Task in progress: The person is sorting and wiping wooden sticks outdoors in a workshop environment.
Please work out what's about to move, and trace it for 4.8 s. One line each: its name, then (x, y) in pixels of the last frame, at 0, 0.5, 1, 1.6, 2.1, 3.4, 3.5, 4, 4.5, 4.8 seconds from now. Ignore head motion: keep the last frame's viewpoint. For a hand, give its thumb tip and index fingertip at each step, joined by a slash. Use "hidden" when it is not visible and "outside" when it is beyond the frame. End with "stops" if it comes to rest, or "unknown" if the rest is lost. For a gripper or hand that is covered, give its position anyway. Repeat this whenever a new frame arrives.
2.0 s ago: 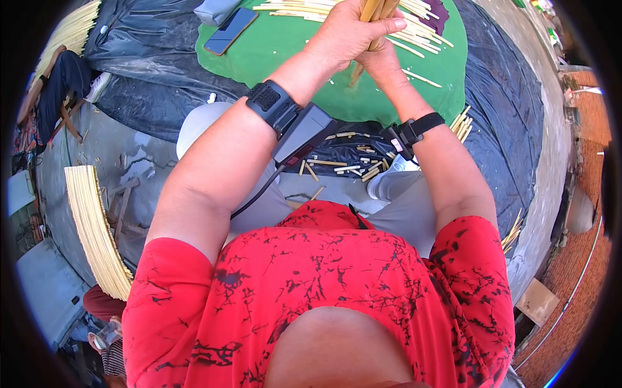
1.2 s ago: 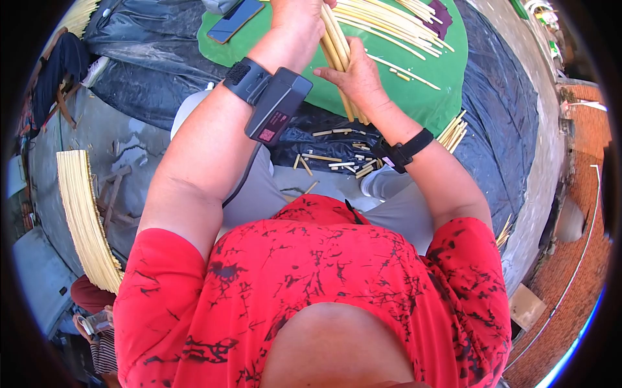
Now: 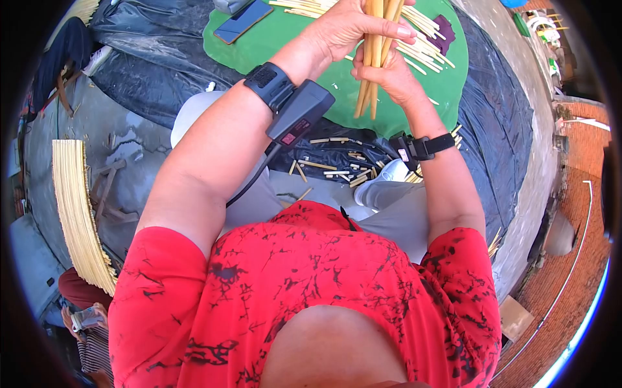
bundle of wooden sticks: (376, 41) (323, 13) (347, 7) (493, 168) (438, 171) (437, 160) (437, 160) (437, 160) hidden hidden
left hand: (403, 31)/(407, 14) outside outside (379, 14)/(387, 19) (405, 76)/(403, 76) (378, 56)/(375, 55) (364, 45)/(358, 43) (318, 8)/(314, 11) (353, 45)/(355, 50) (341, 51)/(345, 54)
right hand: (354, 71)/(355, 57) (339, 86)/(348, 67) (383, 80)/(388, 64) (472, 211)/(474, 214) (411, 201)/(416, 205) (449, 214)/(449, 221) (481, 212)/(479, 215) unknown

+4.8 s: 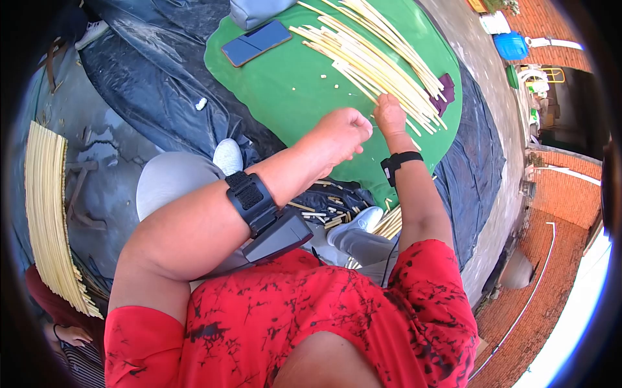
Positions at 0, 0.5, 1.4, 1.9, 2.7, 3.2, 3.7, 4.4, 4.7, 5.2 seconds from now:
bundle of wooden sticks: hidden (363, 99) (315, 82) (316, 86) (333, 79) (320, 85) (325, 94) (332, 97) (335, 101) (383, 89)
left hand: (370, 134)/(370, 133) (372, 136)/(370, 135) (341, 60)/(349, 75) (344, 70)/(350, 88) (354, 70)/(357, 75) (338, 64)/(337, 77) (343, 70)/(342, 82) (355, 77)/(350, 85) (362, 78)/(354, 80) (410, 82)/(413, 76)
right hand: (380, 106)/(380, 101) (373, 109)/(375, 102) (377, 93)/(385, 78) (373, 106)/(379, 98) (349, 110)/(342, 116) (376, 84)/(391, 70) (371, 113)/(382, 95) (370, 116)/(376, 108) (382, 119)/(388, 115) (385, 98)/(384, 82)

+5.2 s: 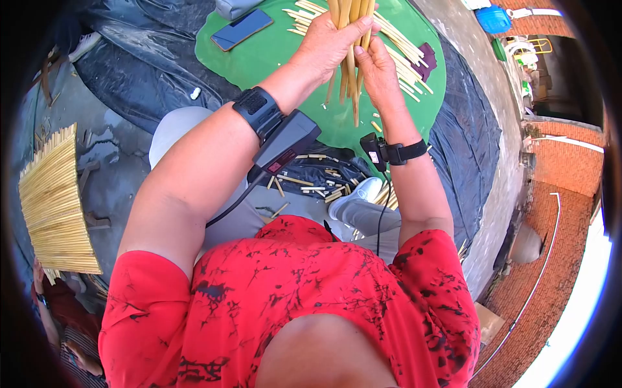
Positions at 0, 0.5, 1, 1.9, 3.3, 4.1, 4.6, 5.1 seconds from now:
bundle of wooden sticks: (350, 37) (365, 47) (366, 47) (301, 30) (306, 47) (305, 42) (310, 42) (330, 36)
left hand: (367, 21)/(371, 19) (387, 9)/(383, 7) (391, 67)/(377, 42) (324, 16)/(314, 22) (329, 23)/(322, 25) (326, 26)/(321, 28) (329, 20)/(323, 21) (351, 12)/(344, 0)
right hand: (355, 47)/(352, 35) (332, 54)/(351, 31) (326, 57)/(342, 40) (348, 64)/(361, 49) (348, 57)/(349, 55) (358, 75)/(364, 65) (368, 81)/(372, 78) (342, 41)/(343, 34)

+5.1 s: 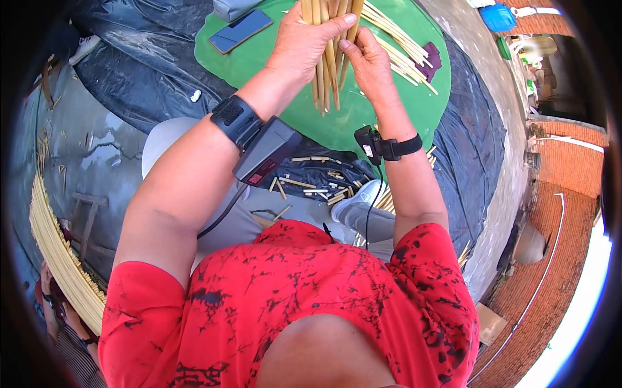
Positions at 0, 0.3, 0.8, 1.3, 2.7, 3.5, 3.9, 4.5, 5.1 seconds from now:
bundle of wooden sticks: (328, 39) (340, 40) (381, 44) (384, 50) (427, 85) (451, 129) (517, 218) (460, 230) (412, 185)
left hand: (349, 14)/(343, 1) (363, 24)/(357, 10) (410, 62)/(406, 18) (412, 70)/(402, 16) (396, 134)/(400, 114) (401, 183)/(407, 166) (424, 151)/(426, 130) (403, 139)/(400, 133) (392, 117)/(384, 112)
right hand: (342, 43)/(343, 35) (328, 62)/(346, 34) (344, 50)/(374, 32) (360, 45)/(368, 35) (430, 69)/(431, 56) (458, 122)/(448, 97) (553, 204)/(553, 195) (452, 228)/(452, 228) (399, 192)/(398, 197)

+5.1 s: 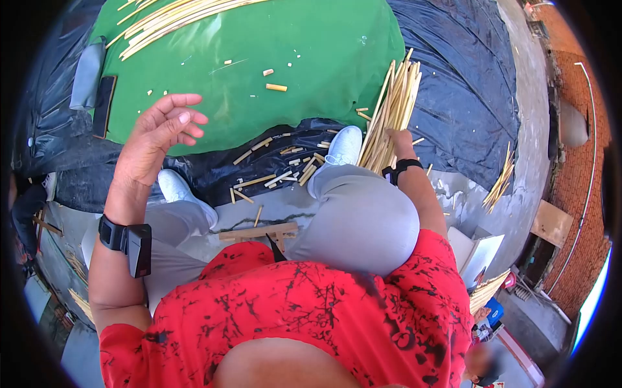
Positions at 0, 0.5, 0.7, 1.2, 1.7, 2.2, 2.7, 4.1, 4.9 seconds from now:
bundle of wooden sticks: hidden hidden hidden hidden (173, 34) (172, 49) (183, 56) (78, 139) (79, 133)
left hand: (191, 113)/(200, 99) (159, 114)/(170, 97) (163, 124)/(173, 103) (131, 136)/(140, 117) (121, 133)/(134, 117) (122, 147)/(135, 132) (129, 139)/(143, 126) (72, 127)/(88, 123) (80, 124)/(95, 122)
right hand: (386, 129)/(390, 133) (451, 128)/(450, 126) (543, 80)/(534, 68) outside (179, 44)/(187, 14) (180, 66)/(186, 36) (199, 58)/(192, 41) (196, 31)/(202, 5) (192, 19)/outside

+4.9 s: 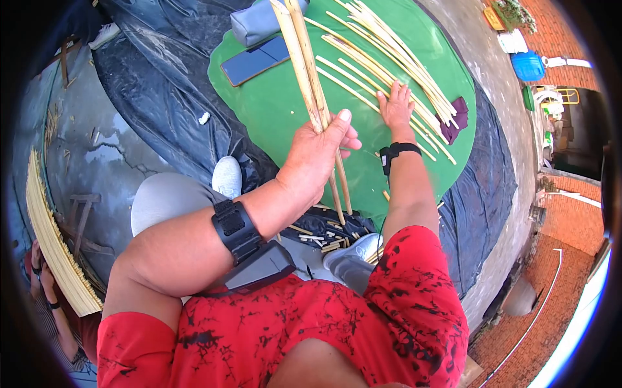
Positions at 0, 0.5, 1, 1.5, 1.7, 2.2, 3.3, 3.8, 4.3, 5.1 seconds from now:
bundle of wooden sticks: (316, 102) (312, 107) (314, 105) (315, 94) (317, 100) (303, 96) (329, 99) (296, 88) (297, 89) (366, 141)
pair of wooden sticks: hidden (379, 85) (379, 85) (379, 85) (379, 85) (379, 85) (379, 85) (379, 85) (373, 66) (479, 152)
left hand: (346, 113)/(350, 129) (340, 108)/(346, 126) (342, 105)/(346, 117) (340, 93)/(345, 90) (332, 92)/(343, 93) (320, 90)/(326, 100) (336, 93)/(335, 87) (326, 93)/(313, 86) (327, 101)/(313, 91) (406, 125)/(389, 96)
right hand: (378, 92)/(397, 82) (383, 113)/(395, 101) (375, 127)/(380, 120) (372, 99)/(370, 95) (334, 124)/(327, 123) (382, 105)/(394, 90) (344, 119)/(356, 117) (319, 128)/(325, 107) (395, 99)/(404, 87) (455, 141)/(458, 137)

